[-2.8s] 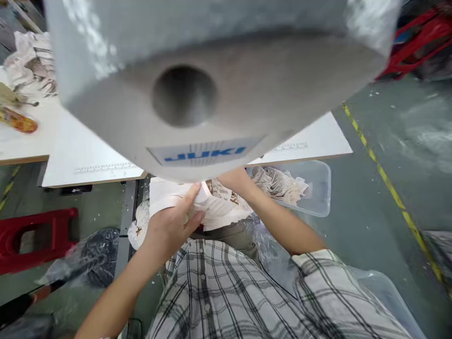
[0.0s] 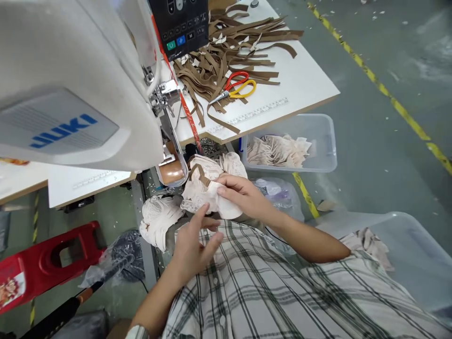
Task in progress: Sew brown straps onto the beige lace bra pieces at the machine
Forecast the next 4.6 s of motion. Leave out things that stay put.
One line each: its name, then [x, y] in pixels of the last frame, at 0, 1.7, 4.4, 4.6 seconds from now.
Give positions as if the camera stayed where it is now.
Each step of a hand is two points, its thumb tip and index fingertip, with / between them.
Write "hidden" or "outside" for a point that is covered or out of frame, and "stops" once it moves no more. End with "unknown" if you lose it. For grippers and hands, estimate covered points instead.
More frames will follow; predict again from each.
beige lace bra with brown straps: [210, 198] [248, 190] [217, 204] [215, 208]
left hand: [218, 234]/[208, 204] [164, 205]/[165, 195] [184, 207]/[181, 205] [167, 198]/[164, 194]
right hand: [216, 188]/[215, 195] outside/[375, 121] [343, 107]/[350, 117] [330, 97]/[314, 119]

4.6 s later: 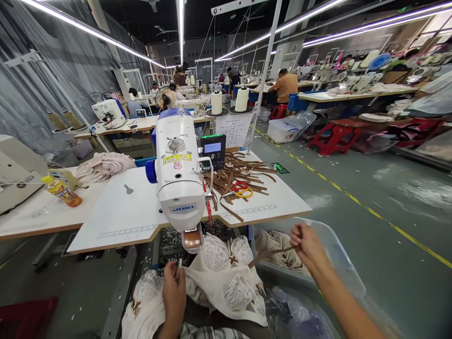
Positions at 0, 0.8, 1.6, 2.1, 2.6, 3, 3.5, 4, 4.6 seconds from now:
beige lace bra with brown straps: [225, 290] [216, 287] [215, 290] [223, 287] [231, 284] [211, 273] [213, 268] stops
left hand: [182, 266]/[177, 263] [214, 278]/[215, 269] [204, 275]/[208, 271] unknown
right hand: [297, 216]/[295, 228] [216, 275]/[216, 271] [217, 278]/[217, 280] unknown

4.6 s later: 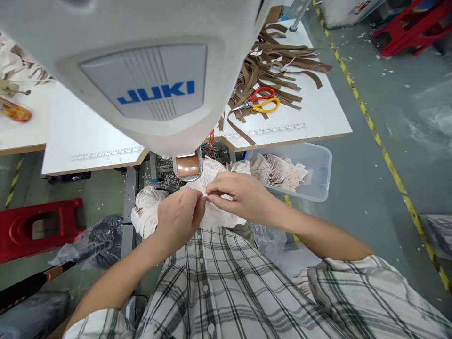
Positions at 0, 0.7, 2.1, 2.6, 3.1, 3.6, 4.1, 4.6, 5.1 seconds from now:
beige lace bra with brown straps: [213, 212] [208, 194] [209, 182] [213, 182] [212, 182] [200, 184] [171, 229] [181, 221] [182, 222]
left hand: [203, 196]/[200, 202] [173, 182]/[189, 173] [180, 176]/[184, 169] [183, 175]/[188, 164] [185, 177]/[188, 164] [174, 179]/[168, 172] [156, 205]/[161, 214] [169, 197]/[175, 201] [170, 199]/[175, 198]
right hand: [210, 194]/[212, 200] [195, 167]/[205, 174] unknown

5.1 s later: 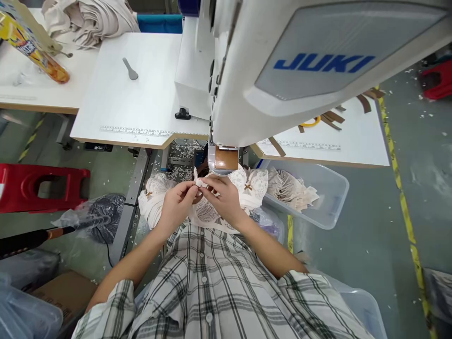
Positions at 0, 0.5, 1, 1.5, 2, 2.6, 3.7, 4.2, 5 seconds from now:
beige lace bra with brown straps: [205, 211] [227, 205] [224, 206] [212, 211] [209, 208] [211, 204] [242, 208] [247, 181] [246, 177]
red and yellow scissors: [309, 122] [309, 122] [335, 128] [229, 201] [228, 207] [234, 205] [343, 117] stops
left hand: [199, 185]/[201, 186] [209, 183]/[205, 193] [207, 178]/[209, 191] [205, 184]/[208, 192] [201, 178]/[200, 189] [195, 178]/[194, 189] [245, 183]/[235, 198] [225, 166]/[227, 159] [224, 159]/[224, 155]
right hand: [204, 185]/[200, 178] [292, 131]/[283, 115] [328, 130]/[332, 117] [226, 208]/[225, 192] [228, 217]/[225, 198] [234, 210]/[230, 197] [259, 177]/[237, 178] [242, 138]/[244, 140] [238, 130]/[240, 133]

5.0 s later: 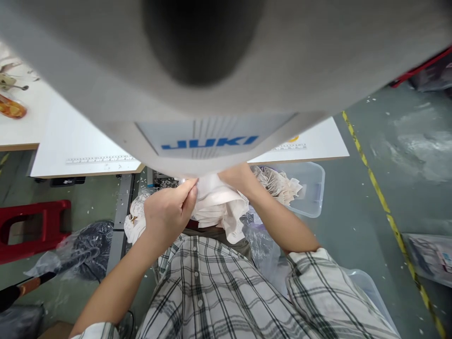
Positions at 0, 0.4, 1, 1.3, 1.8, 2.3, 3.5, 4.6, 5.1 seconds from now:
beige lace bra with brown straps: [218, 202] [225, 201] [224, 202] [222, 201] [218, 203] [211, 212] [203, 253] [197, 252] [194, 255]
left hand: [192, 188]/[194, 181] [194, 189]/[195, 180] [191, 192]/[194, 185] [188, 194]/[190, 187] [183, 196]/[186, 189] [183, 204]/[191, 198] [197, 252]/[200, 253] [191, 260]/[194, 265] [190, 265]/[189, 265]
right hand: [201, 156]/[205, 158] [203, 155]/[201, 154] [206, 154]/[206, 157] [208, 156]/[204, 158] [208, 158]/[204, 158] [218, 171]/[214, 183] [213, 265]/[211, 270] [206, 272]/[209, 291] unknown

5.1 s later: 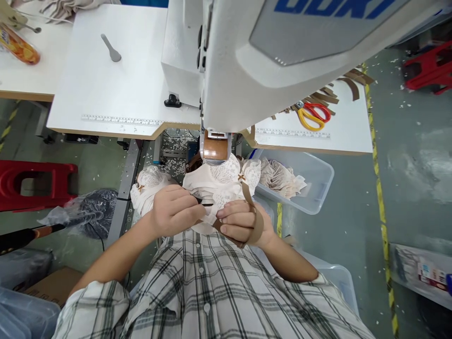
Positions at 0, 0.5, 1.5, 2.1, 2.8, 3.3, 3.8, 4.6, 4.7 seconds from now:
beige lace bra with brown straps: [210, 207] [209, 206] [201, 207] [203, 203] [220, 223] [221, 215] [218, 199] [203, 194] [203, 195]
left hand: [206, 215]/[205, 215] [204, 212]/[204, 203] [182, 193]/[185, 193] [161, 179]/[155, 177] [212, 221]/[209, 223] [85, 169]/[73, 163] [48, 168]/[51, 169] [188, 167]/[182, 171] [196, 180]/[192, 180]

